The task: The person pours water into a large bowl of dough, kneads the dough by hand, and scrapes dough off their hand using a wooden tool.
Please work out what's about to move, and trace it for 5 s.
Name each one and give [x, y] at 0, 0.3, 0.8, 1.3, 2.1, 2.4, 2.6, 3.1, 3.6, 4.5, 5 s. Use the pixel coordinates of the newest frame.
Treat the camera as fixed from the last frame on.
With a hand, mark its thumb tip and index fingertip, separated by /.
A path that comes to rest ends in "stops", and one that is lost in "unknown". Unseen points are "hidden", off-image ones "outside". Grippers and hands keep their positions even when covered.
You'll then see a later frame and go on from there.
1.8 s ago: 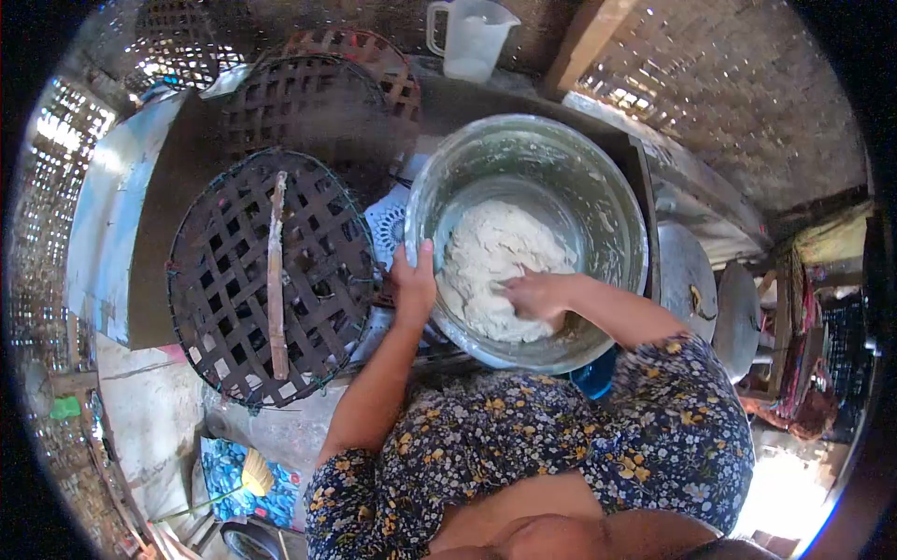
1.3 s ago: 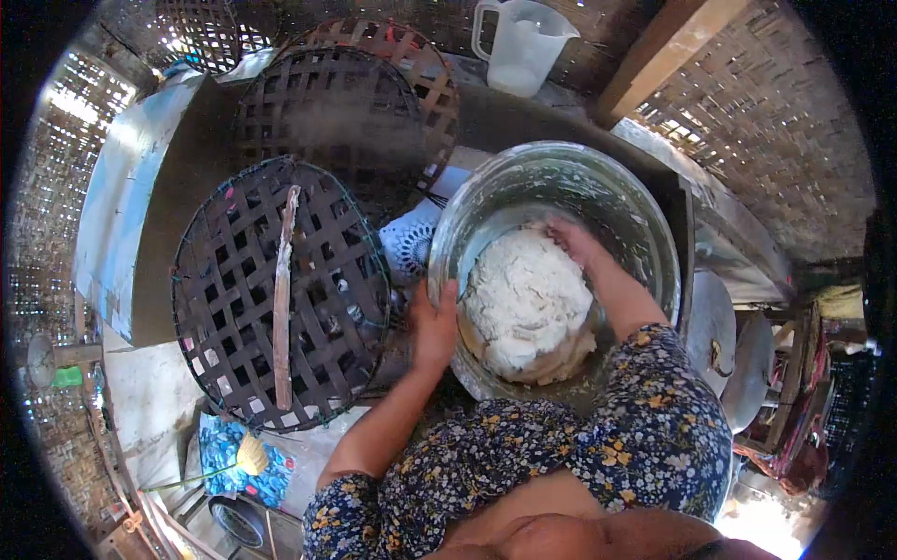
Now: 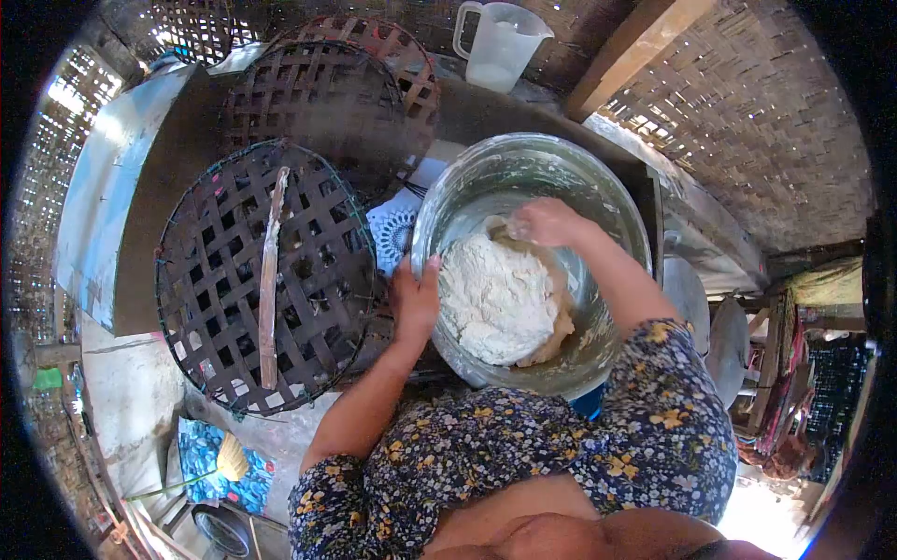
white dough: [500, 297] [498, 299] [496, 300] [502, 299] [500, 300] [487, 288] [484, 291] [484, 295] [481, 294] [484, 300] [463, 291]
left hand: [433, 259]/[422, 255] [434, 260]/[421, 257] [434, 260]/[421, 253] [433, 262]/[425, 260] [436, 260]/[425, 256] [436, 257]/[425, 253] [438, 257]/[426, 253] [436, 257]/[427, 252] [431, 256]/[422, 251] [427, 257]/[419, 252] [423, 254]/[400, 242]
right hand: [515, 238]/[521, 225] [495, 229]/[496, 224] [540, 293]/[552, 283] [538, 269]/[547, 258] [552, 311]/[539, 325] [486, 318]/[512, 284] [490, 317]/[498, 281] [497, 315]/[493, 289] [503, 320]/[492, 307] [487, 258]/[502, 224] [478, 290]/[479, 258]

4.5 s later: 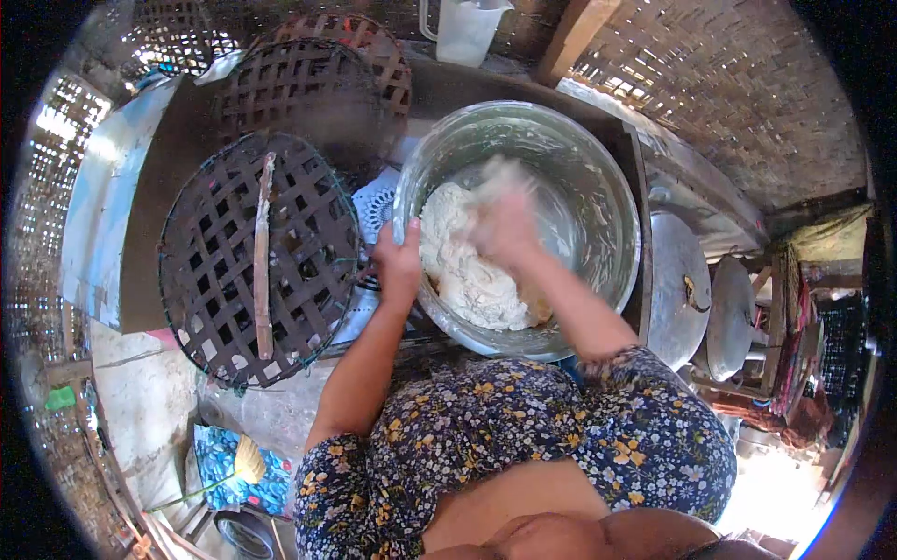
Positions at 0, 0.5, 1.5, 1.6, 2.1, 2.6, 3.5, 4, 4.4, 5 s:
white dough: [474, 260] [455, 261] [490, 253] stops
flat wooden scraper: hidden hidden hidden hidden hidden hidden [99, 388] [541, 316] [559, 322] [544, 294]
left hand: [414, 223]/[407, 220] [411, 223]/[389, 215] [214, 260]/[219, 260] [224, 249]/[229, 250] [222, 245]/[227, 244] [203, 262]/[207, 260] [144, 396]/[141, 385] [494, 368]/[490, 348] [514, 360]/[502, 349] [492, 328]/[491, 312]
right hand: [474, 220]/[486, 185] [472, 258]/[470, 226] [520, 242]/[517, 223] [532, 258]/[530, 229] [577, 279]/[572, 260] [567, 290]/[560, 274] [688, 282]/[647, 240] [691, 253]/[651, 196] [673, 246]/[630, 201] [695, 272]/[668, 228]

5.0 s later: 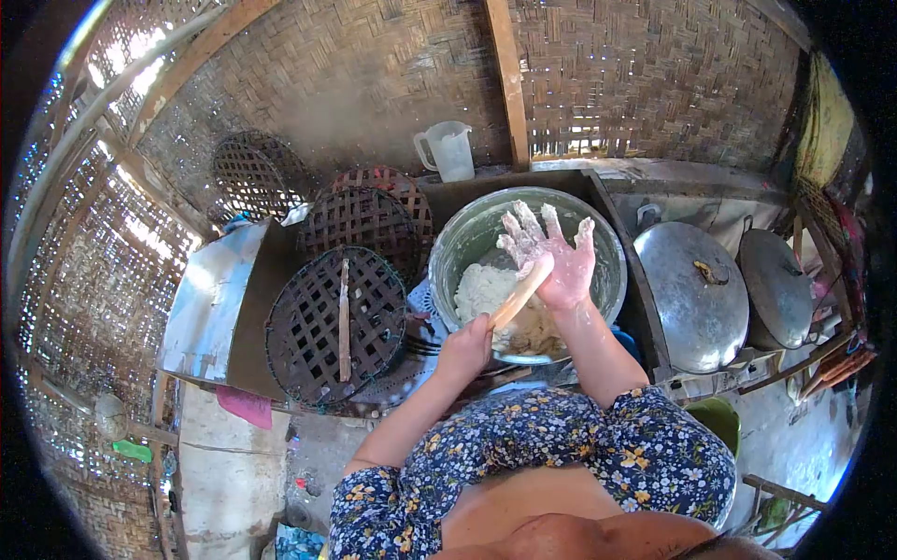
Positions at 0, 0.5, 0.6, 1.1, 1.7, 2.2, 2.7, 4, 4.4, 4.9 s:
flat wooden scraper: [519, 297] [522, 294] [539, 307] [495, 254] [504, 275] [520, 298] [533, 303] [504, 290] [501, 290] [488, 291]
left hand: [489, 331]/[484, 319] [486, 322]/[484, 314] [502, 331]/[501, 320] [478, 298]/[473, 288] [482, 310]/[477, 306] [488, 331]/[484, 326] [496, 330]/[493, 322] [477, 328]/[474, 310] [478, 328]/[476, 316] [468, 330]/[464, 314]
right hand: [596, 220]/[551, 205] [613, 223]/[567, 207] [612, 224]/[562, 208] [607, 232]/[569, 209] [598, 241]/[565, 216] [600, 235]/[561, 214] [590, 241]/[531, 225] [512, 288]/[508, 261] [507, 288]/[497, 269] [515, 295]/[498, 272]

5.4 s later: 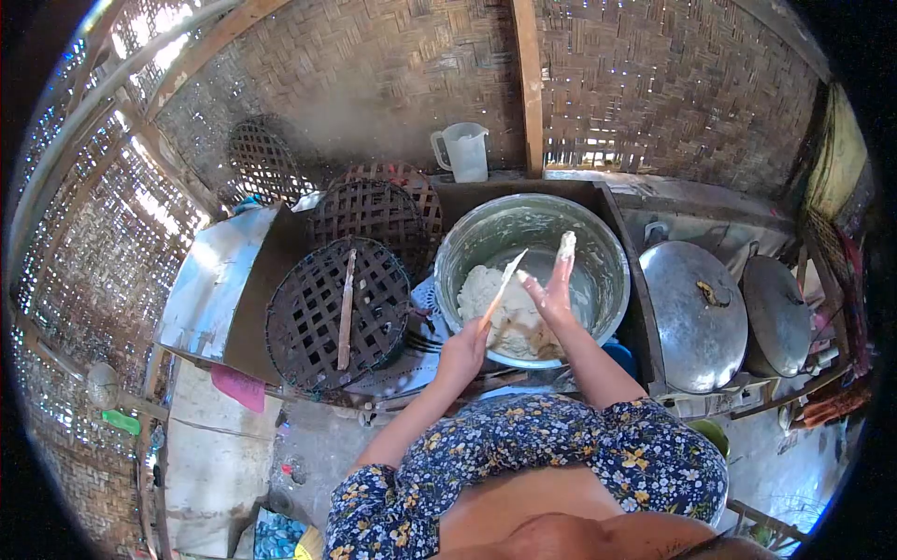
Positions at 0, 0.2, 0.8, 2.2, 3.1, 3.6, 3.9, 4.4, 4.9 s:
right hand: [520, 280]/[566, 242] [533, 254]/[589, 220] [528, 265]/[568, 231] [529, 268]/[546, 262] [517, 285]/[548, 255] [518, 293]/[564, 231] [545, 268]/[537, 227] [532, 295]/[529, 247] [534, 296]/[540, 240]

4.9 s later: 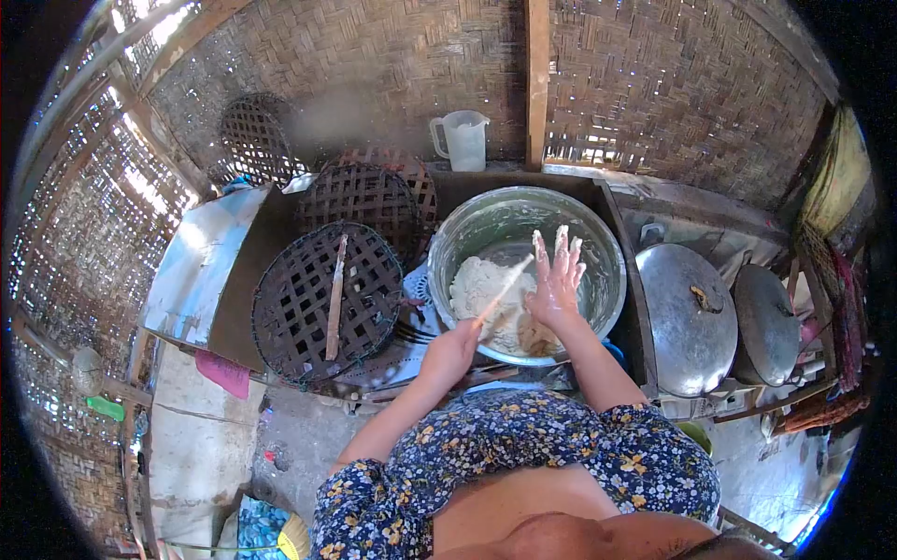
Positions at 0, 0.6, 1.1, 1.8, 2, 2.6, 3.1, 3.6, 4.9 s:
flat wooden scraper: [503, 291] [480, 275] [482, 276] [499, 293] [490, 280] [487, 286] [494, 291] [491, 281] [502, 293]
left hand: [477, 331]/[475, 326] [464, 319]/[460, 314] [463, 318]/[460, 310] [477, 325]/[476, 316] [471, 320]/[470, 314] [470, 323]/[468, 319] [476, 327]/[473, 320] [472, 322]/[471, 316] [483, 332]/[480, 326]
right hand: [530, 291]/[540, 235] [530, 297]/[523, 249] [529, 298]/[513, 253] [579, 278]/[524, 243] [563, 296]/[510, 261] [529, 308]/[519, 247] [509, 298]/[526, 230] [599, 262]/[530, 240] [612, 238]/[565, 210]

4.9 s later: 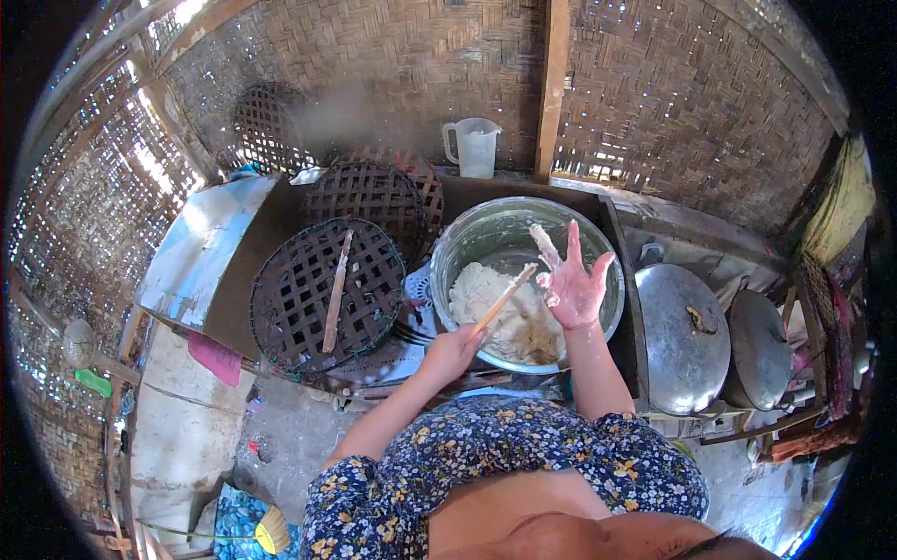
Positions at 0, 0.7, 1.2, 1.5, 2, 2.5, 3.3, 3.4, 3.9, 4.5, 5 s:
flat wooden scraper: [503, 300] [506, 299] [510, 301] [499, 281] [518, 301] [514, 295] [490, 275] [478, 271] [482, 283] [487, 287] [497, 290]
left hand: [482, 336]/[479, 330] [479, 335]/[479, 328] [482, 334]/[483, 324] [475, 320]/[477, 310] [487, 331]/[491, 314] [482, 327]/[483, 310] [470, 316]/[473, 307] [464, 313]/[465, 306] [458, 320]/[462, 311] [460, 324]/[461, 314] [474, 331]/[473, 323]
right hand: [615, 252]/[572, 222] [606, 258]/[565, 231] [603, 263]/[564, 239] [586, 270]/[542, 248] [596, 266]/[551, 242] [615, 263]/[562, 230] [539, 338]/[542, 249] [518, 346]/[507, 272] [506, 366]/[497, 324] [519, 353]/[509, 309] [642, 266]/[594, 226]

